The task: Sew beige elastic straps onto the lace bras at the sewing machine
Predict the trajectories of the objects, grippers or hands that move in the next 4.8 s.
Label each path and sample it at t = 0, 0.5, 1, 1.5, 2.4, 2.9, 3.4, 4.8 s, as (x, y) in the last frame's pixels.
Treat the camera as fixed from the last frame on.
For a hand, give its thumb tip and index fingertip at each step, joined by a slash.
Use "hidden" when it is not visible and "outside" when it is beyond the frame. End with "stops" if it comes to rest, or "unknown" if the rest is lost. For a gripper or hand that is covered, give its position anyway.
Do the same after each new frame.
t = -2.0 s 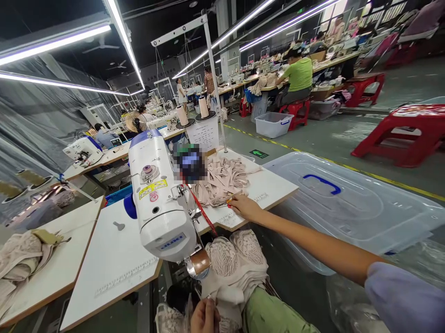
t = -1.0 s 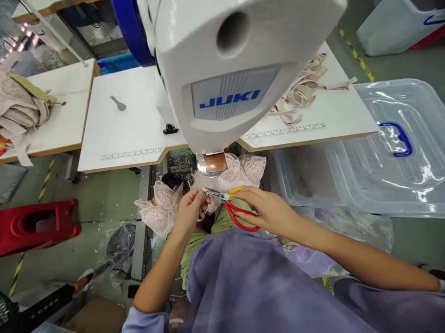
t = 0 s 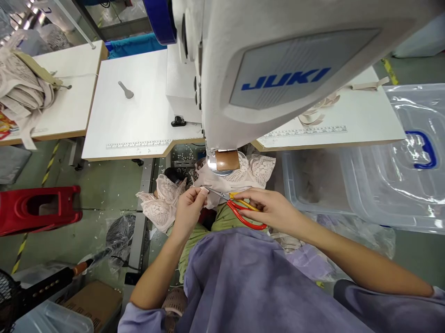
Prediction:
red and yellow scissors: (240, 206) (284, 131) (299, 116) stops
beige lace bra: (233, 179) (237, 178) (238, 180) (238, 180) (229, 168) (229, 168) (231, 167) (243, 164)
left hand: (208, 189)/(206, 199) (212, 188)/(214, 195) (230, 204)/(222, 188) (257, 238)/(220, 178) (224, 179)/(225, 152) (224, 178)/(225, 152) (222, 178)/(223, 151) (234, 180)/(214, 148)
right hand: (239, 210)/(230, 199) (274, 158)/(273, 141) (252, 171)/(254, 178) (246, 170)/(240, 173) (230, 125)/(228, 127) unknown

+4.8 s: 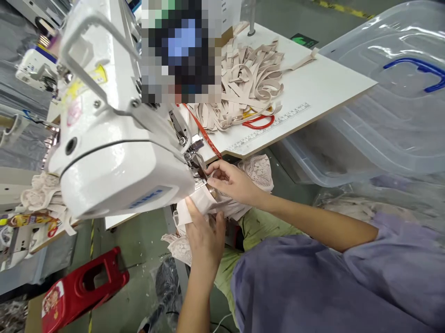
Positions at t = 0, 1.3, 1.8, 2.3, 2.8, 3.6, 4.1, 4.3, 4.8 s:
beige lace bra: (219, 196) (248, 187) (235, 189) (235, 189) (235, 189) (235, 189) (235, 189) hidden hidden
beige lace bra: (177, 247) (177, 247) (181, 250) (226, 285) (273, 239) (230, 248) (213, 242) (208, 216) (201, 214)
beige elastic strap: hidden hidden hidden hidden (239, 202) (238, 201) (229, 190) (214, 182) hidden
left hand: (219, 213)/(186, 197) (214, 219)/(209, 204) (181, 259)/(185, 266) (230, 246)/(231, 246) (244, 213)/(247, 222) (254, 239)/(262, 246) (234, 215)/(247, 211) (202, 206)/(205, 193) (202, 210)/(202, 196)

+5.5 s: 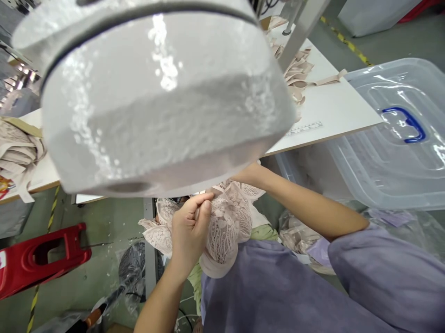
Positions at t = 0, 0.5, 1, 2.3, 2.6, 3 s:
left hand: (207, 201)/(212, 195) (212, 203)/(218, 194) (207, 193)/(214, 188) stops
right hand: (206, 161)/(213, 164) (206, 162)/(212, 162) (204, 162)/(214, 162) (201, 163)/(203, 163) (201, 164)/(201, 162) (204, 162)/(210, 164)

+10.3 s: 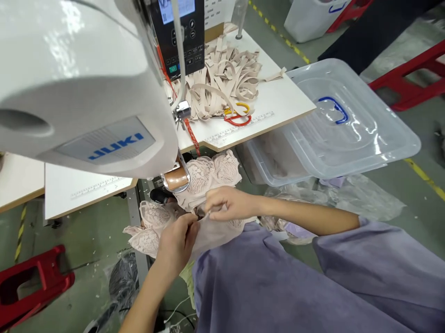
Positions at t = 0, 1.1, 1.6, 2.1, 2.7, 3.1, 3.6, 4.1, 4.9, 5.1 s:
beige lace bra: (219, 229) (203, 213) (195, 225) (195, 231) (201, 218) (203, 218) (198, 218) (202, 200) (192, 199) (198, 194)
beige elastic strap: (204, 216) (188, 216) (185, 217) (184, 219) (189, 209) (191, 208) (191, 207) (180, 178) stops
left hand: (193, 223)/(198, 220) (187, 216)/(188, 215) (184, 217)/(187, 215) (179, 220)/(183, 220) (186, 219)/(188, 218) (187, 215)/(189, 206) (186, 211)/(185, 216) (163, 201)/(175, 188) (165, 197)/(174, 184) (171, 194)/(174, 181)
right hand: (209, 218)/(205, 218) (194, 222)/(193, 230) (191, 220)/(186, 224) (188, 223)/(183, 225) (193, 209)/(191, 215) (197, 214)/(197, 222) (193, 206)/(191, 210) (180, 179)/(192, 181) (189, 185)/(182, 167) (188, 175)/(176, 168)

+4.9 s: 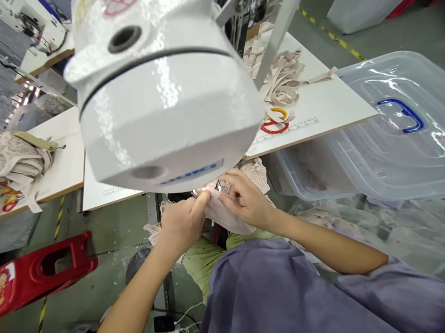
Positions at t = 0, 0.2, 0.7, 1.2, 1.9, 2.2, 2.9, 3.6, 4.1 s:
red and yellow scissors: (275, 121) (275, 121) (275, 121) (275, 121) (275, 121) (275, 121) (275, 121) (275, 121) (266, 110)
beige lace bra: (226, 211) (233, 207) (235, 199) (240, 197) (236, 199) (252, 245) (229, 226) (238, 227) hidden
beige elastic strap: (211, 190) (212, 188) hidden hidden (206, 192) (224, 216) (203, 217) hidden hidden
left hand: (196, 205)/(206, 193) (203, 203)/(206, 190) (199, 200)/(203, 183) (201, 199)/(202, 183) (199, 202)/(194, 198) (219, 225)/(225, 228) (198, 219)/(206, 223) (207, 215)/(212, 220) unknown
right hand: (222, 195)/(216, 177) (222, 185)/(209, 177) (214, 175)/(200, 169) (218, 173)/(203, 167) (223, 179)/(217, 167) (238, 241)/(247, 245) (208, 229)/(208, 230) (212, 220)/(207, 221) (275, 108)/(273, 106)

